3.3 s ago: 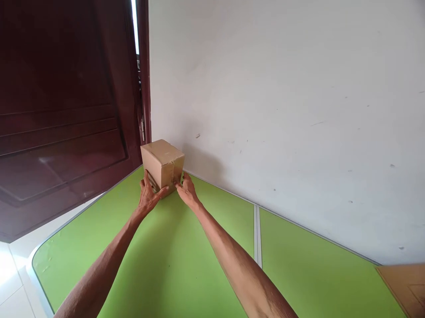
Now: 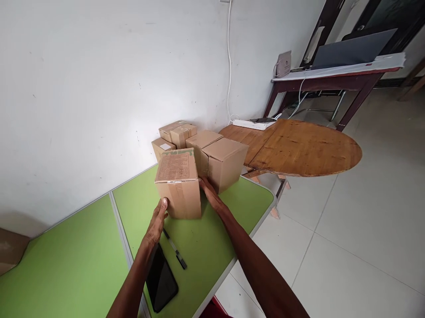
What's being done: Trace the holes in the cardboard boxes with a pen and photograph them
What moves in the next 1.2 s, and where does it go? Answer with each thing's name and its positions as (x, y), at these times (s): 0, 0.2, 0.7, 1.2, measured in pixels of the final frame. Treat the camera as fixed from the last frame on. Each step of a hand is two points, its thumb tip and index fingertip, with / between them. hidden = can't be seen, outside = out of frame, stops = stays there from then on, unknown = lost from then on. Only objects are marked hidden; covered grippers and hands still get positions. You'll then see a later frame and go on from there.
green-printed coconut cardboard box: (179, 183) (172, 188) (134, 217) (98, 269)
right hand: (197, 178)/(193, 178) (192, 184)/(191, 186) (157, 193)/(156, 197) (123, 213)/(111, 222)

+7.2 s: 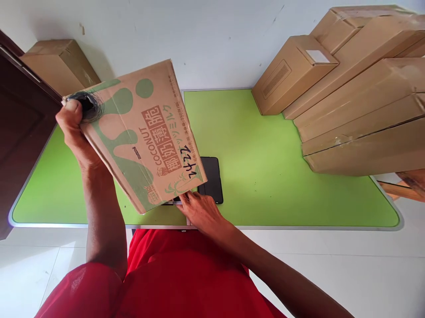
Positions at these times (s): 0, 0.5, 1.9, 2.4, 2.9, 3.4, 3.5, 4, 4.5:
green-printed coconut cardboard box: (154, 142) (150, 145) (191, 156) (192, 158) (191, 158) (167, 149) (162, 148) (150, 147) (158, 149)
black smartphone: (211, 179) (211, 179) (211, 179) (211, 179) (211, 179) (211, 179) (211, 179) (215, 162) (214, 161)
pen: hidden hidden hidden hidden hidden (274, 170) (265, 176) (285, 173) (285, 173)
smartwatch with pink strap: (178, 201) hidden hidden hidden hidden (230, 197) stops
right hand: (184, 203)/(179, 196) (197, 198)/(192, 196) (179, 122)/(180, 125) (192, 124)/(192, 135) (206, 101)/(206, 109) (258, 161)/(241, 158) (254, 168)/(237, 165) (209, 175)/(223, 169) (206, 167)/(208, 168)

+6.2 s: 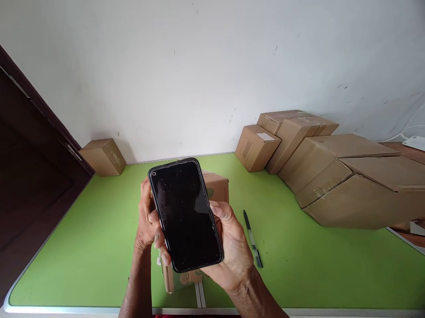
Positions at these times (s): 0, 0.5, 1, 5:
green-printed coconut cardboard box: hidden hidden (170, 220) (134, 181)
black smartphone: (185, 214) (182, 222) (228, 219) (226, 221)
right hand: (207, 198)/(173, 208) (202, 202)/(173, 216) (247, 206)/(208, 204) outside

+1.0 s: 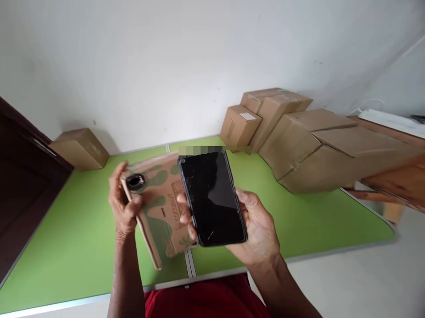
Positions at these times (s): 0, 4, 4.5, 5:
green-printed coconut cardboard box: (158, 208) (115, 173) stops
plain cardboard box with loose flap: (335, 159) (335, 159) (315, 163) (291, 165)
left hand: (140, 196)/(126, 163) (175, 151)/(157, 137) (293, 173)/(264, 143) (285, 173)/(270, 155)
right hand: (230, 184)/(192, 187) (383, 174)/(381, 165) outside/(365, 177) (337, 179)/(303, 170)

